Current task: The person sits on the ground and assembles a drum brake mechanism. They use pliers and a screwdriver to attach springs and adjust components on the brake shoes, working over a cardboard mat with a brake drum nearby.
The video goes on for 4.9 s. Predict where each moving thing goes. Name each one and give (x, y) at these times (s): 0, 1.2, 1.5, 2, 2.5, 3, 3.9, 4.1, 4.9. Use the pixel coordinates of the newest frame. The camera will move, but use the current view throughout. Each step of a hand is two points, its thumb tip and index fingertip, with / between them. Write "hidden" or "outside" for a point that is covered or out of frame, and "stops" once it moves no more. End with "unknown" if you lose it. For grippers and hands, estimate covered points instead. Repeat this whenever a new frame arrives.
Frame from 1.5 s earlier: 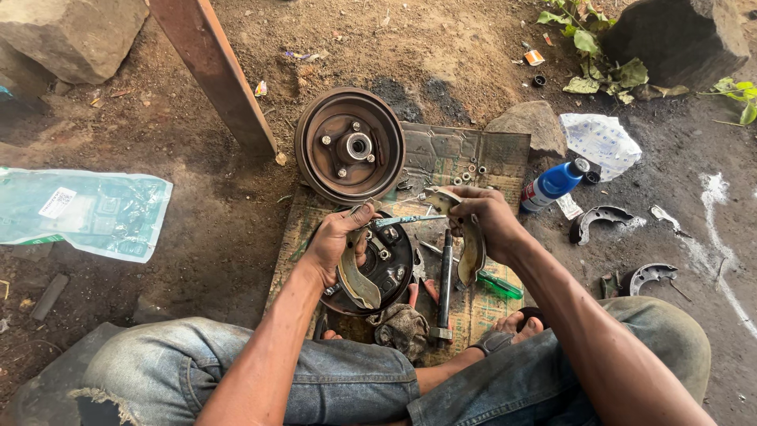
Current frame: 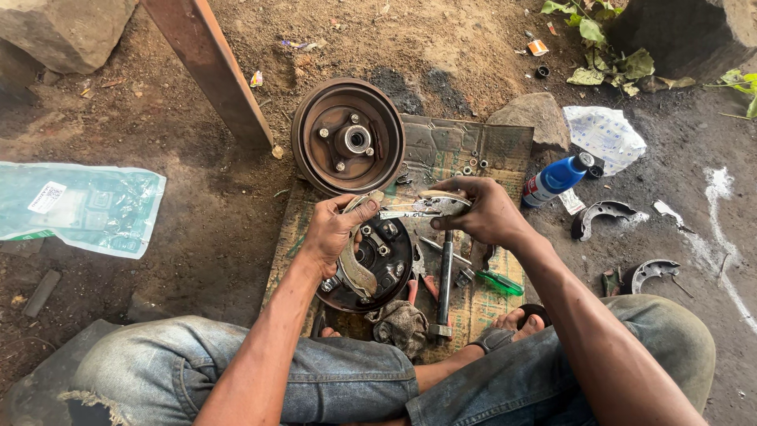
brake shoe assembly with adjuster strut: (402, 225) (403, 221) (402, 213) (394, 231) (393, 236) (394, 238) (391, 230) (391, 227) (377, 231)
left hand: (377, 204)/(379, 207) (374, 210)/(376, 209) (379, 226)/(370, 198) (385, 235)/(378, 229) (389, 239)/(377, 236) (384, 234)/(364, 237) (358, 207)/(356, 213) (348, 204)/(353, 213) (336, 197)/(341, 215)
right hand: (433, 225)/(429, 189) (442, 216)/(439, 172) (440, 218)/(434, 174) (420, 230)/(421, 188) (415, 227)/(420, 187) (415, 238)/(423, 199) (441, 207)/(426, 212) (436, 210)/(425, 220) (398, 256)/(421, 216)

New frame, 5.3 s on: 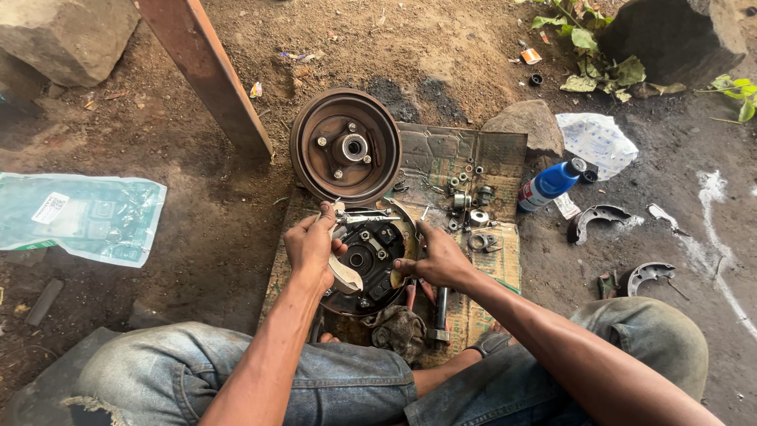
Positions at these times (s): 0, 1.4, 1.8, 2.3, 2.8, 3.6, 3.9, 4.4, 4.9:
small metal brake spring: hidden hidden (475, 232) (433, 223) (353, 265) (340, 271) stops
left hand: (329, 203)/(337, 218) (351, 194)/(344, 187) (350, 194)/(344, 189) (343, 192)/(336, 188) (344, 191)/(338, 187) (343, 193)/(338, 189) (344, 190)/(340, 188) (337, 189)/(340, 188) (341, 199)/(349, 186)
right hand: (392, 269)/(419, 221) (459, 229)/(466, 216) (482, 236)/(487, 233) (437, 232)/(430, 229) (357, 266)/(349, 260) (345, 271)/(337, 268) (344, 271)/(339, 268) (339, 272)/(342, 276) (344, 277)/(342, 268)

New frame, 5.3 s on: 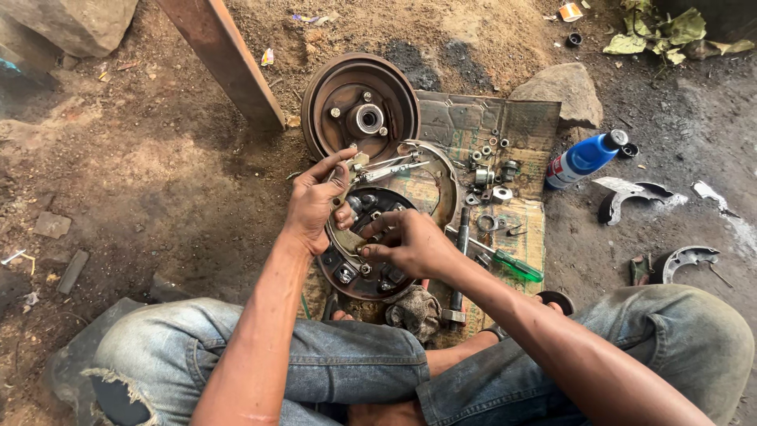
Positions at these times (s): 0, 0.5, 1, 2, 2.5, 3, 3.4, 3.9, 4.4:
brake shoe assembly with adjuster strut: (393, 193) (401, 225) (403, 229) (416, 216) (410, 216) (409, 201) stops
small metal brake spring: (369, 240) (387, 268) (392, 264) hidden hidden hidden hidden hidden hidden
left hand: (346, 165)/(356, 151) (373, 194)/(381, 188) (370, 219)/(357, 195) (399, 259)/(413, 255) (407, 260)/(413, 265) (421, 249)/(420, 252) (432, 248)/(440, 247) (436, 249)/(442, 229) (424, 262)/(424, 217)
right hand: (364, 254)/(366, 241) (439, 212)/(448, 207) (453, 214)/(465, 212) (468, 179)/(456, 202) (465, 182)/(454, 204) (480, 172)/(463, 194) (478, 173)/(464, 195) (476, 173)/(461, 192) (470, 172)/(458, 196)

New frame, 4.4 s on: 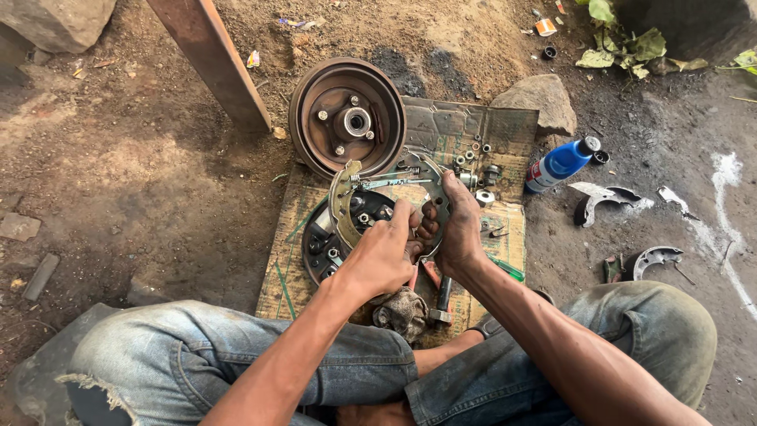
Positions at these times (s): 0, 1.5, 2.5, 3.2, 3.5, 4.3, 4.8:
brake shoe assembly with adjuster strut: (387, 204) (379, 202) (383, 188) (374, 214) (372, 235) (375, 252) (379, 255)
green-handled screwdriver: (499, 265) (499, 265) (499, 265) (499, 265) (499, 265) (492, 218) (426, 212)
left hand: (407, 262)/(407, 217) (406, 257)/(408, 229) (403, 243)/(402, 224) (426, 251)/(413, 261) (426, 246)/(420, 254) (411, 239)/(396, 228) (416, 237)/(406, 203)
right hand: (451, 173)/(440, 197) (445, 167)/(435, 187) (455, 157)/(446, 177) (414, 165)/(406, 180) (414, 194)/(421, 194) (507, 205)/(505, 200) (467, 117)/(459, 158)

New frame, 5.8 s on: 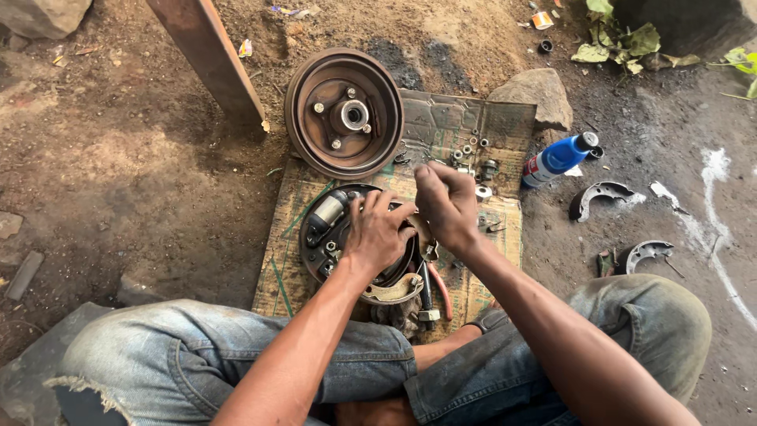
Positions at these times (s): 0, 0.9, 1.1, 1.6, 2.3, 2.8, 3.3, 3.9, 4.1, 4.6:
brake shoe assembly with adjuster strut: (384, 254) (389, 258) (392, 260) (398, 269) (400, 277) (399, 277) (401, 277) (405, 277) (405, 278) (400, 267)
green-handled screwdriver: (438, 213) (446, 221) (445, 214) (428, 211) (418, 208) (433, 223) (446, 229) (447, 235) (448, 236) (466, 252)
red-handled pliers: (434, 278) (434, 278) (434, 278) (452, 293) (469, 256) (509, 214) (509, 206) stops
left hand: (414, 232)/(413, 210) (391, 230)/(416, 211) (448, 234)/(442, 200) (438, 222)/(437, 205) (432, 219)/(430, 203) (443, 236)/(447, 224) (449, 243)/(455, 229) (452, 249)/(456, 234) (454, 249)/(458, 234) (454, 256)/(470, 255)
right hand: (426, 165)/(426, 196) (447, 167)/(448, 196) (447, 166)/(439, 186) (446, 289)/(452, 273) (464, 230)/(473, 260) (479, 216)/(486, 219) (484, 216)/(501, 217) (481, 221)/(498, 223) stops

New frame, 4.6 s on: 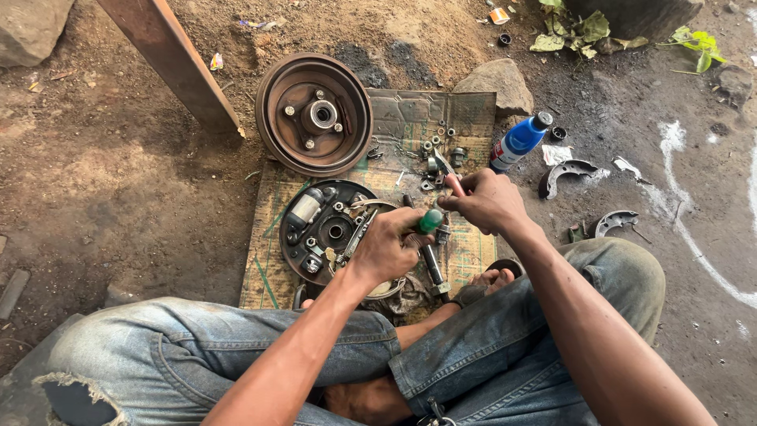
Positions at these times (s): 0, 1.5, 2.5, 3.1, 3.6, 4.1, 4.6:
green-handled screwdriver: (425, 227) (405, 211) (409, 216) (409, 215) (397, 224) (401, 214) (405, 216)
red-handled pliers: (451, 179) (474, 193) (470, 196) (471, 195) (460, 219) (469, 191) (465, 194)
left hand: (417, 235)/(431, 232) (414, 224)/(417, 212) (421, 226)/(419, 218) (421, 229)/(419, 218) (408, 224)/(411, 227) (410, 226)/(412, 214) (414, 229)/(415, 219)
right hand: (440, 202)/(457, 201) (469, 224)/(477, 200) (468, 230)/(478, 205) (466, 228)/(477, 204) (468, 236)/(463, 217) (463, 219)/(471, 193) (464, 226)/(474, 207)

